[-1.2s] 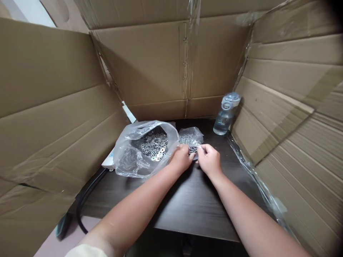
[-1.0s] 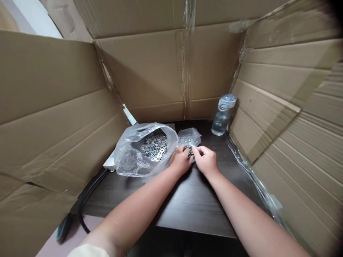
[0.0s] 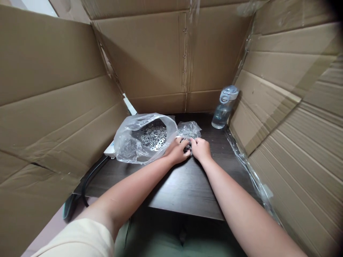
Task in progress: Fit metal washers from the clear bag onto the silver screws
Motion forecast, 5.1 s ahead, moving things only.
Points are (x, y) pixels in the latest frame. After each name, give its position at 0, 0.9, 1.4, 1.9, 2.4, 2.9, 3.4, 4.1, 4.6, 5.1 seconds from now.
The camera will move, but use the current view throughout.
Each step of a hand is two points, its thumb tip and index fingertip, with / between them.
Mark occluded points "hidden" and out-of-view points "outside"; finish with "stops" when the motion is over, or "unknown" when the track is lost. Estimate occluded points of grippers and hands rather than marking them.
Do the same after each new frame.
handful of silver screws: (188, 148) (189, 161) (191, 160) (189, 160) (187, 160) (185, 162) (183, 165) stops
silver screw: hidden hidden hidden hidden hidden hidden (166, 171) (162, 174) (142, 168) (142, 168)
left hand: (189, 150)/(189, 145) (187, 168)/(189, 163) (191, 172)/(190, 156) (185, 164)/(186, 156) (178, 161)/(177, 150) (177, 168)/(175, 155) (172, 171)/(172, 164) (163, 177)/(165, 171) (141, 169)/(146, 167) (141, 174)/(147, 165)
right hand: (191, 138)/(192, 146) (202, 125)/(199, 131) unknown

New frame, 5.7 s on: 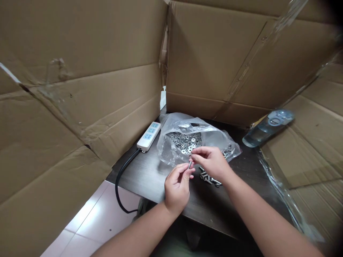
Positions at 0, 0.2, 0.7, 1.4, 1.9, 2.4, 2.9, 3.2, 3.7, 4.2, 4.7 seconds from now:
silver screw: (190, 165) (191, 164) (189, 166) (194, 168) (194, 168) (209, 175) (209, 179) (206, 180) (210, 186) stops
small metal washer: (191, 158) (193, 161) (191, 165) (192, 169) (191, 168) hidden hidden hidden hidden hidden hidden
small metal washer: hidden hidden hidden hidden hidden (211, 174) (212, 179) (210, 181) (211, 185) stops
left hand: (189, 171)/(191, 166) (191, 173)/(193, 167) (192, 172)/(190, 168) (193, 173)/(191, 171) (193, 172)/(192, 168) (208, 180)/(209, 177) (208, 180)/(207, 180) (206, 180)/(204, 181) (208, 185)/(210, 186) (208, 185)/(208, 185) (206, 184)/(206, 184)
right hand: (192, 155)/(190, 154) (197, 165)/(194, 163) (198, 170)/(192, 170) unknown

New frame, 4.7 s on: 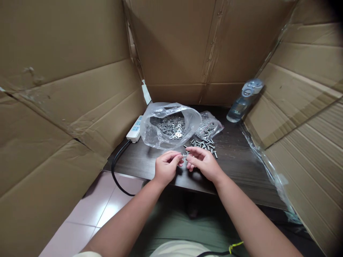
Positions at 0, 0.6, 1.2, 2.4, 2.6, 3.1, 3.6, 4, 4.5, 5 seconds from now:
left hand: (182, 156)/(183, 157) (185, 159)/(185, 156) (188, 161)/(188, 158) stops
right hand: (188, 157)/(186, 152) (191, 158)/(188, 153) (191, 162)/(190, 159) (192, 162)/(190, 154) (194, 154)/(192, 165) (193, 155)/(191, 159) (191, 160)/(190, 154) (192, 158)/(190, 155) (189, 163)/(189, 157) (190, 160)/(189, 163)

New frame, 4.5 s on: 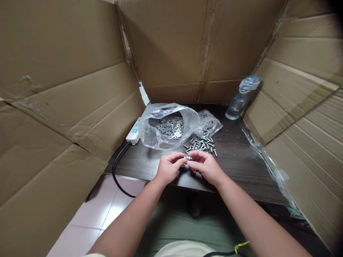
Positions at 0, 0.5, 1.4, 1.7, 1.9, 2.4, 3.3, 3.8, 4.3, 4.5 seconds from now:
right hand: (189, 163)/(188, 156) (189, 159)/(189, 162) (192, 154)/(192, 164) (190, 161)/(189, 158) (194, 151)/(191, 161) (193, 155)/(190, 156) (191, 158)/(189, 155) (190, 161)/(189, 156) (190, 163)/(189, 158) (193, 153)/(192, 163)

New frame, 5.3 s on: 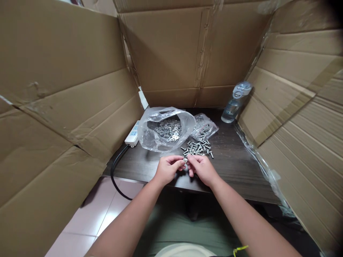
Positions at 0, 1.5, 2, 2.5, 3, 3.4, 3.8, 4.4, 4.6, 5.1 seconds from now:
silver screw: (185, 160) (184, 161) (183, 161) (184, 160) (186, 162) (184, 163) (185, 164) (184, 164) (185, 164) (193, 157)
small metal washer: (186, 160) hidden hidden (184, 160) (186, 162) (184, 163) (185, 164) (184, 164) (185, 164) (193, 157)
right hand: (190, 156)/(189, 165) (190, 156)/(191, 160) (186, 164)/(184, 161) (186, 162)/(186, 161) (186, 159)/(186, 166) (186, 166)/(185, 163) (186, 168)/(185, 162) (186, 167)/(185, 164) (186, 167)/(184, 164) (195, 159)/(193, 157)

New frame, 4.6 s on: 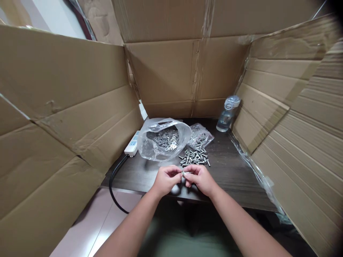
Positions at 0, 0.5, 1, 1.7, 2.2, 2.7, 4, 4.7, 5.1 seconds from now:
silver screw: (183, 173) (191, 166) (214, 153) hidden hidden hidden hidden hidden hidden
small metal washer: (183, 173) (191, 166) hidden hidden hidden hidden hidden hidden hidden
left hand: (184, 175)/(184, 175) (184, 173)/(183, 170) (185, 173)/(185, 170) (167, 164)/(169, 166) (154, 164)/(156, 165) (155, 165)/(157, 166) (168, 156)/(165, 158) (188, 165)/(184, 154) (188, 167)/(186, 166)
right hand: (184, 176)/(182, 173) (193, 167)/(191, 165) (215, 154)/(214, 153) (177, 165)/(174, 165) (165, 164)/(165, 166) (169, 167)/(168, 169) (202, 174)/(199, 178) stops

